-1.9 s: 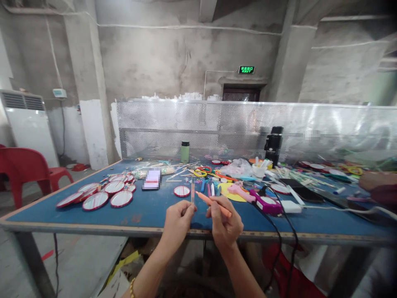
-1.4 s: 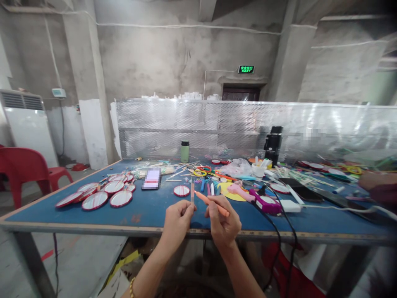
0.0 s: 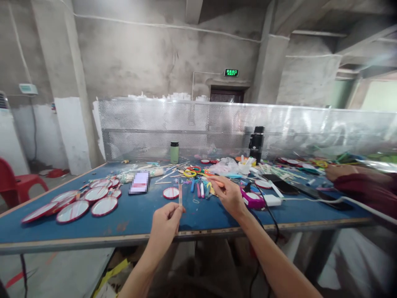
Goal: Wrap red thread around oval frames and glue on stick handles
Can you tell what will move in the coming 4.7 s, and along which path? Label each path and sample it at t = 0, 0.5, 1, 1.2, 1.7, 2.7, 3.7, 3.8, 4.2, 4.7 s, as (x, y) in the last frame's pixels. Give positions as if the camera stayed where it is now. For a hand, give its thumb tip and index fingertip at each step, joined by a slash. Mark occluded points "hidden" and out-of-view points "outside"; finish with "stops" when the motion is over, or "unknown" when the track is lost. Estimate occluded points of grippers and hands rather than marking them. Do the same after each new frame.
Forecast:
orange marker: (213, 180) (191, 183) (188, 187) (188, 186) (188, 186) (188, 187) (161, 183) (158, 182) (148, 181) (150, 182)
right hand: (213, 182)/(208, 178) (193, 185)/(191, 188) (188, 185)/(190, 187) (202, 174)/(201, 175) (201, 187)/(203, 191) (187, 187)/(190, 188) (167, 181)/(167, 181) (165, 184)/(165, 181) (152, 183)/(153, 184) (188, 167)/(186, 168)

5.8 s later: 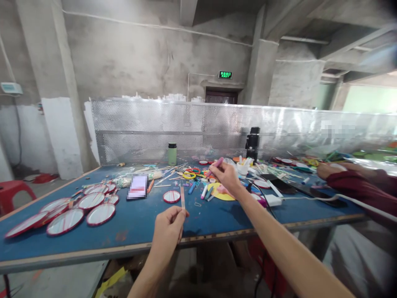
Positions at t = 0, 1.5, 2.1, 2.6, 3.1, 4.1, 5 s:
pink marker: (216, 166) (204, 201) (205, 201) (207, 201) (207, 201) (199, 191) (199, 191)
white marker with magenta end: (204, 192) hidden hidden hidden hidden hidden (213, 188)
right hand: (211, 166)/(209, 171) (197, 200)/(194, 201) (200, 199)/(196, 202) (202, 199)/(197, 199) (201, 200)/(197, 199) (203, 189)/(199, 192) (213, 184)/(210, 185)

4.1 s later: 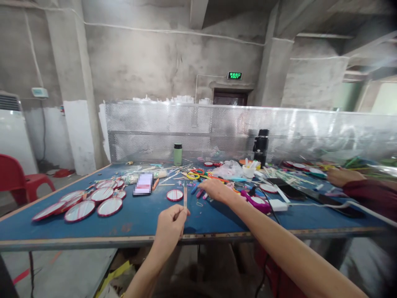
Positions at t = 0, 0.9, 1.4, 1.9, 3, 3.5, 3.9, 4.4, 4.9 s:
white marker with magenta end: hidden (212, 187) (206, 202) (207, 201) (205, 202) stops
right hand: (206, 190)/(202, 192) (213, 184)/(210, 185) (204, 200)/(203, 200) (206, 200)/(203, 198) (203, 201)/(201, 201) stops

